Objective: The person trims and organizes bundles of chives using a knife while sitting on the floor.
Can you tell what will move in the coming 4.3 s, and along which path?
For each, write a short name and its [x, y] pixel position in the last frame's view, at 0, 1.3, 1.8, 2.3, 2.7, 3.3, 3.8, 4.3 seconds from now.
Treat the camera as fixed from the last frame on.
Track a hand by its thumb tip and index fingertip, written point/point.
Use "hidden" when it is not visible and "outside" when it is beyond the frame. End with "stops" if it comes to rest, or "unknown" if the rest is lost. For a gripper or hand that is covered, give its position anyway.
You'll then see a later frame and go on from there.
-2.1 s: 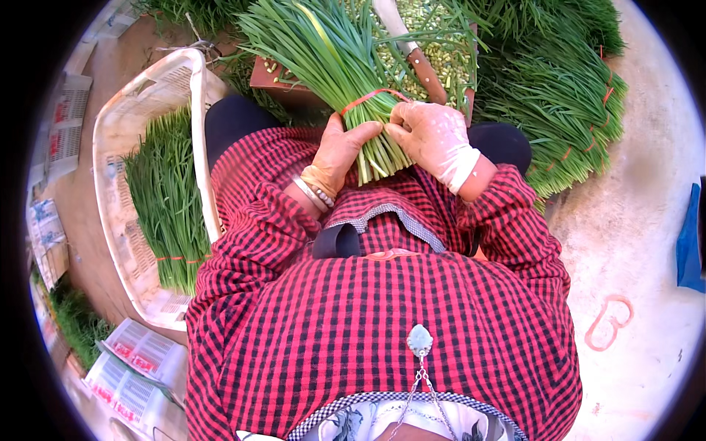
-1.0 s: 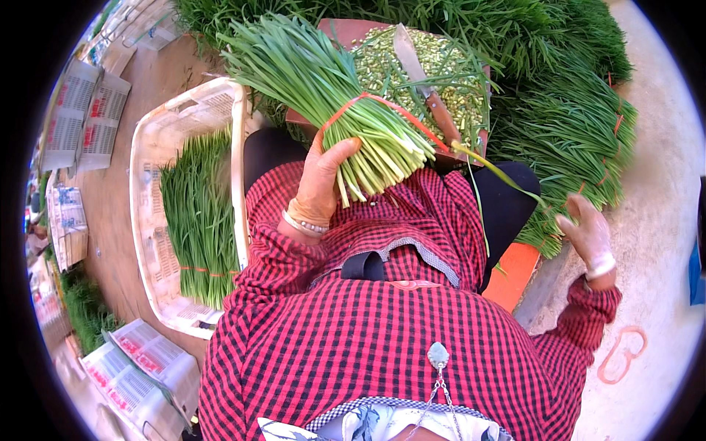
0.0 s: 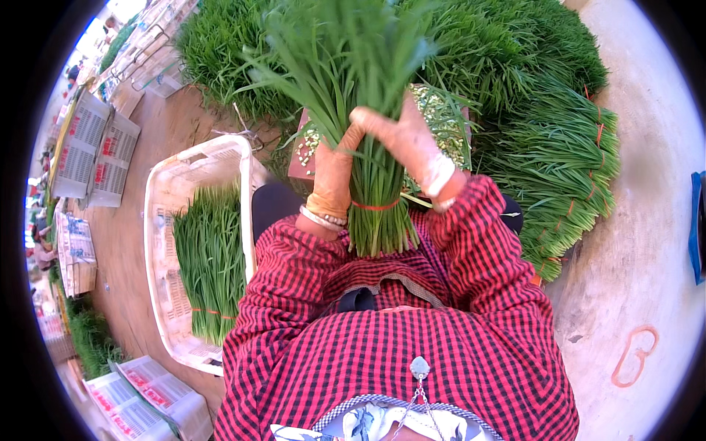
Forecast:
chive bundle tied with a red band: [366, 138] [366, 130] [367, 127] [379, 129] [379, 128] [350, 113] [398, 142] [367, 130]
left hand: [356, 122]/[352, 110] [330, 132]/[332, 120] [319, 140]/[340, 131] [327, 142]/[335, 126] [330, 141]/[339, 128] [299, 95]/[322, 87] [352, 168]/[376, 181] [366, 122]/[376, 121]
right hand: [357, 117]/[382, 82] [382, 158]/[389, 153] [392, 148]/[393, 148] [486, 73]/[479, 58] [490, 92]/[484, 86] [488, 131]/[480, 136] [415, 174]/[389, 167] [388, 149]/[392, 113]

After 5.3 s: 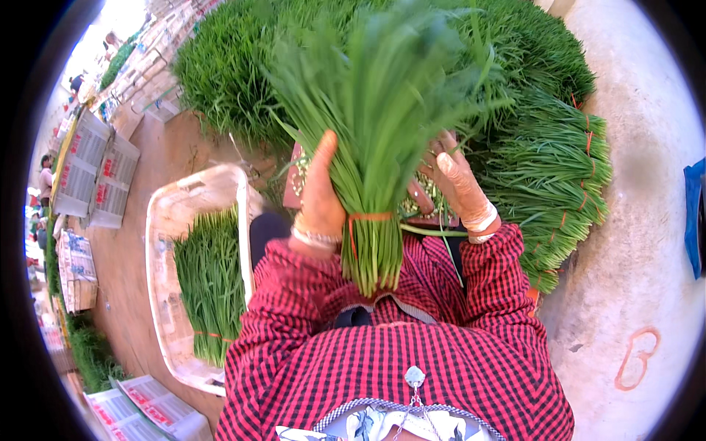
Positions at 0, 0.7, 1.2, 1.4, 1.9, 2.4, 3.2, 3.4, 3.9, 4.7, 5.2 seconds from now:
chive bundle tied with a red band: [370, 154] [340, 167] [274, 152] [299, 177] [302, 177] [299, 184] [306, 191] [297, 188] [250, 121] [111, 183] [212, 280]
knife with a wooden handle: [417, 193] [417, 193] [397, 160] [394, 162] [429, 153] [411, 191] [384, 165] [381, 157] [383, 172] stops
left hand: [332, 133]/[364, 127] [330, 166]/[357, 169] [257, 163]/[285, 137] [301, 176]/[321, 171] [361, 188]/[345, 141] [371, 195]/[360, 163] [375, 198]/[365, 173] [369, 196]/[363, 146] [316, 133]/[251, 70] [144, 230]/[88, 224] [217, 272]/[198, 269]
right hand: [443, 150]/[426, 129] [367, 209]/[371, 175] [403, 189]/[408, 176] [406, 199]/[418, 184] [429, 199]/[438, 188] [420, 236]/[430, 219] [392, 205]/[405, 201] [389, 194]/[402, 190] [376, 170]/[393, 133] [251, 208]/[223, 159] [387, 223]/[386, 214]

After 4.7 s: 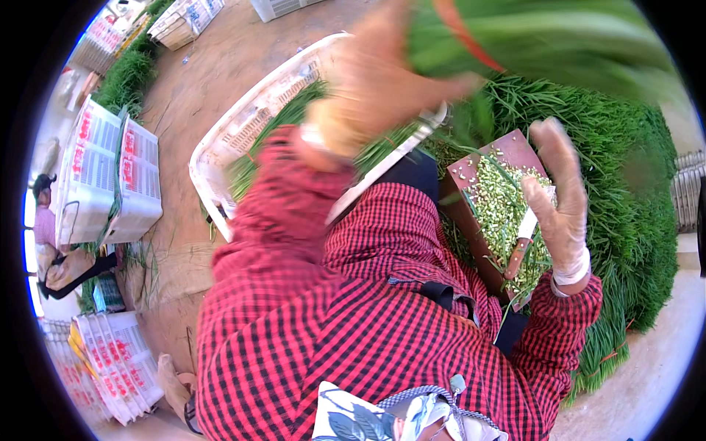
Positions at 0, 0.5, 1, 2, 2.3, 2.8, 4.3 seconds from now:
chive bundle tied with a red band: [529, 39] [330, 131] [362, 139] hidden hidden hidden hidden
chive bundle tied with a red band: hidden hidden hidden [565, 348] [560, 351] [562, 362] [475, 182]
knife with a wooden handle: [526, 229] [526, 229] [526, 229] [526, 229] [526, 229] [526, 229] [558, 269]
left hand: [468, 80]/outside [337, 141]/[321, 119] [366, 152]/[354, 135] [402, 138]/[395, 110] [399, 135]/[392, 108] [462, 129]/[458, 113] [513, 240]/[533, 200]
right hand: [529, 185]/[548, 138] [500, 263]/[501, 255] [481, 253]/[480, 252] [527, 374]/[526, 373] [562, 363]/[549, 373] [564, 372]/[561, 381] [537, 295]/[542, 292]

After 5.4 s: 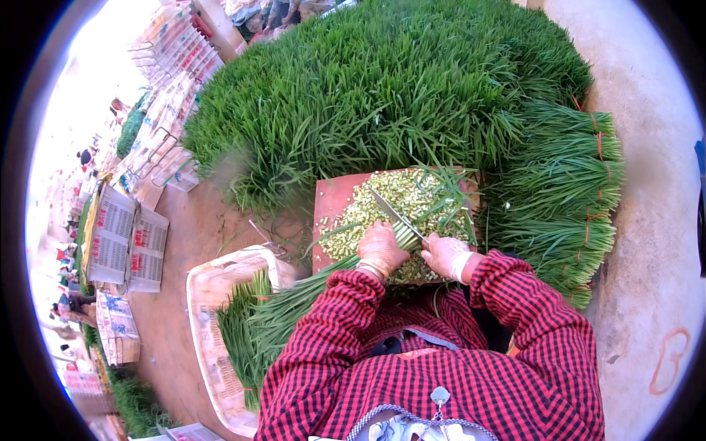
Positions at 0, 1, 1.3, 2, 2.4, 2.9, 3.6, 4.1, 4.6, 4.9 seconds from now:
chive bundle tied with a red band: [325, 284] [328, 273] [377, 248] [333, 265] [328, 274] [313, 270] [309, 275] [328, 267] [332, 271] [322, 269]
knife with a wooden handle: [403, 220] [412, 235] stops
left hand: [408, 254]/[387, 230] [364, 289]/[385, 248] [372, 289]/[367, 268] [303, 257]/[338, 235] [293, 260]/[312, 236] [289, 266]/[305, 243] [284, 269]/[300, 247] [320, 261]/[342, 241] [323, 263]/[346, 243] [309, 262]/[331, 243]
right hand: [424, 253]/[432, 246] [410, 257]/[410, 217] [415, 279]/[404, 265] [399, 321]/[394, 306] [397, 312]/[401, 311] [449, 303]/[454, 300] [419, 324]/[422, 319] [347, 294]/[330, 260] [339, 267]/[341, 260] [374, 228]/[377, 224]

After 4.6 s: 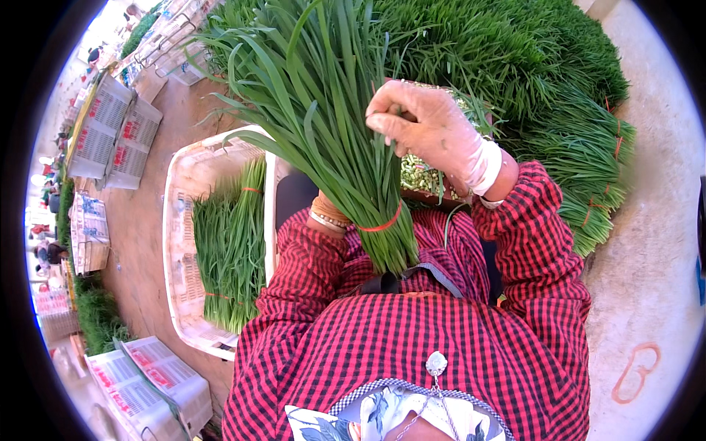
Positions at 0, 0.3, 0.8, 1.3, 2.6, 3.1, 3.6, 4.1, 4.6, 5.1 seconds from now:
chive bundle tied with a red band: [344, 149] [327, 154] [329, 157] [325, 151] [323, 159] [324, 156] [337, 151] [347, 139] [337, 117] [374, 134]
left hand: [335, 141]/[366, 127] [318, 138]/[349, 122] [320, 141]/[349, 127] [327, 142]/[357, 124] [312, 145]/[331, 124] [313, 143]/[334, 123] [331, 140]/[353, 122] [345, 141]/[367, 125] [324, 116]/[339, 102] [334, 112]/[344, 105]
right hand: [372, 122]/[374, 118] [429, 85]/[431, 84] [371, 162]/[377, 143] [374, 153]/[381, 160] [387, 188]/[375, 158] [379, 209]/[380, 203] [429, 102]/[428, 89] [371, 64]/[373, 52] [404, 159]/[417, 87] [474, 90]/[466, 82]

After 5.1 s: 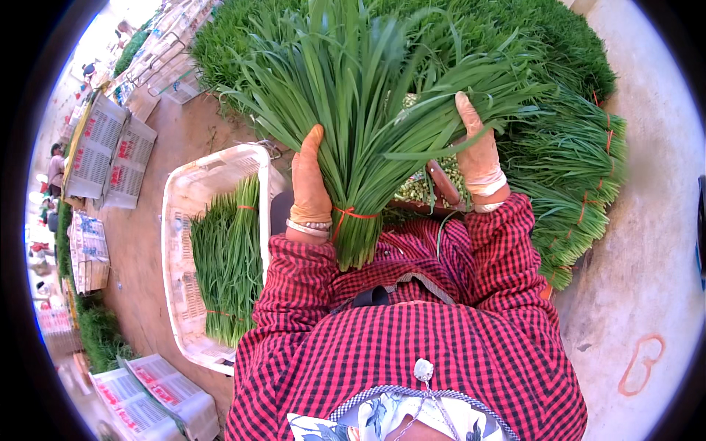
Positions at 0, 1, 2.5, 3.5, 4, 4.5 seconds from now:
chive bundle tied with a red band: [359, 149] [366, 145] [358, 143] [397, 138] [370, 160] [358, 159]
left hand: [319, 131]/[329, 122] [326, 142]/[340, 132] [314, 145]/[325, 135] [354, 108]/[369, 107] [340, 136]/[375, 127] [339, 148]/[361, 132]
right hand: [454, 98]/[447, 91] [404, 147]/[406, 135] [509, 71]/[516, 51] [395, 192]/[390, 170] [392, 205]/[373, 195] [385, 148]/[383, 132]

